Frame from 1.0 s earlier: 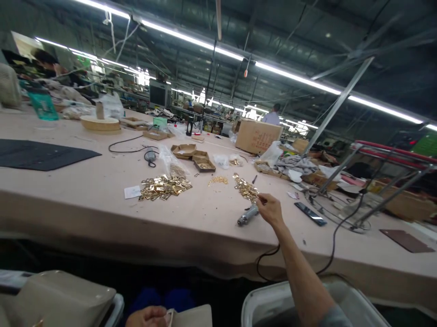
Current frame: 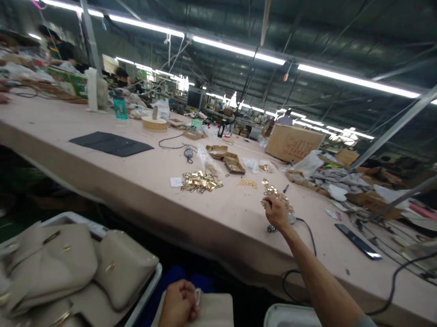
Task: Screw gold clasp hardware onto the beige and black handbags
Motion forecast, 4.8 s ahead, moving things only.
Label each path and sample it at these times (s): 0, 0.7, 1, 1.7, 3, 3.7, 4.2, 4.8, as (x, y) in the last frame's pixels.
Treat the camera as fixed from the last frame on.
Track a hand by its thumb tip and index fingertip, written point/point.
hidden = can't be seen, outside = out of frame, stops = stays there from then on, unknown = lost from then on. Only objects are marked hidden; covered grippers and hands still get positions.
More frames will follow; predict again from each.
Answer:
beige handbag: (210, 312) (209, 322) outside outside outside outside outside outside
gold clasp plate: (264, 201) (245, 220) (230, 231) (198, 297) (194, 301) (193, 296) (195, 285) (200, 287)
right hand: (263, 202)/(262, 204) (248, 221)/(245, 220) (234, 236)/(229, 235) (201, 285)/(200, 282) (194, 286)/(194, 286) (196, 296)/(188, 297) (196, 288)/(197, 299) (202, 284)/(208, 301)

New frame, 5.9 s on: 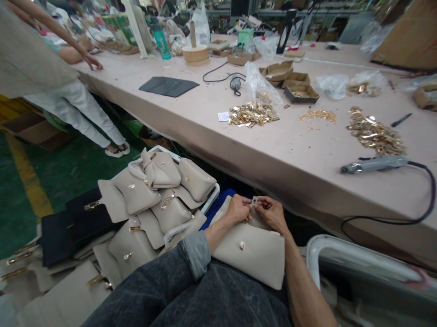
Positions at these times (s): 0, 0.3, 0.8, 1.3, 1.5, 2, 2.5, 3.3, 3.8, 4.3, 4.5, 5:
beige handbag: (248, 247) (248, 248) (248, 249) (243, 218) (249, 217) (244, 214) (246, 215) (246, 246) stops
gold clasp plate: (255, 202) (256, 202) (254, 203) (250, 201) (249, 200) (244, 198) (244, 198) (246, 201) stops
gold clasp backing plate: hidden hidden hidden hidden hidden hidden (262, 121) (250, 188) (249, 199) stops
right hand: (254, 205)/(254, 200) (256, 200)/(255, 200) (255, 199)/(254, 204) (252, 190)/(253, 199) (256, 156)/(256, 159) (257, 121)/(259, 122) (263, 122)/(262, 122) (249, 187)/(252, 184) (248, 197)/(250, 196) stops

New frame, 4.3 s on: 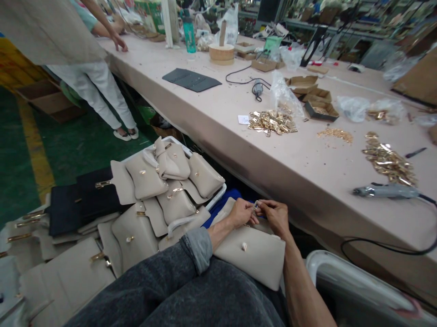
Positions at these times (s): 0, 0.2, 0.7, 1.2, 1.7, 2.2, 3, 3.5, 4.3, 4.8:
beige handbag: (250, 249) (250, 249) (249, 248) (250, 250) (250, 251) (250, 250) (250, 250) (250, 248) (260, 234) (257, 234)

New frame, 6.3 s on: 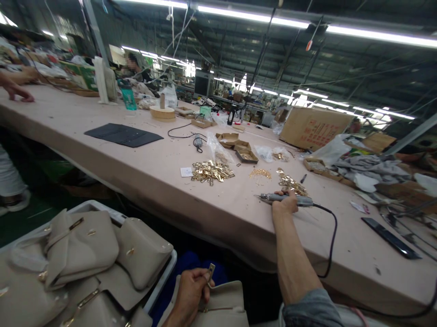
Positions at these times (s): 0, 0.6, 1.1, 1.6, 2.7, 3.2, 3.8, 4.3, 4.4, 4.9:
beige handbag: (220, 314) (218, 318) outside outside outside outside outside outside stops
gold clasp plate: (211, 269) (210, 270) (212, 274) (212, 277) (211, 278) (211, 278) (212, 279) (211, 280) (211, 280) (211, 276)
gold clasp backing plate: (212, 267) (211, 268) (212, 273) stops
gray corded electric screwdriver: (287, 199) (287, 199) (291, 218) (258, 261) (238, 264) (222, 264) (222, 258) (221, 257) (222, 257) (226, 257)
left hand: (213, 268)/(212, 282) (214, 269)/(213, 283) (215, 269)/(214, 285) (212, 280)/(215, 290) (211, 280)/(213, 288) (211, 282)/(215, 290) (210, 285)/(214, 296) (212, 283)/(214, 294) (212, 283)/(214, 293) (212, 279)/(214, 290)
right hand: (289, 188)/(290, 195) (289, 189)/(291, 195) (291, 205)/(294, 207) (250, 244)/(253, 245) (229, 247)/(232, 248) (209, 257)/(213, 253) (211, 243)/(216, 245) (209, 244)/(213, 246) (210, 243)/(214, 245) (213, 241)/(217, 242)

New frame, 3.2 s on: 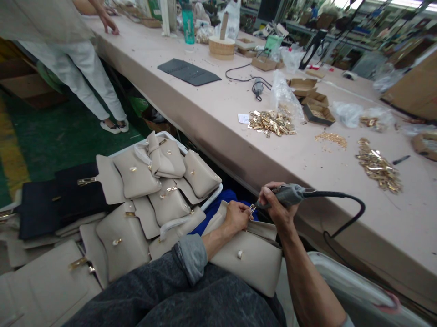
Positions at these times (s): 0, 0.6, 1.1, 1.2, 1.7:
right hand: (265, 189)/(267, 189) (268, 180)/(271, 184) (266, 180)/(268, 183) (267, 180)/(268, 183) (272, 178)/(274, 182)

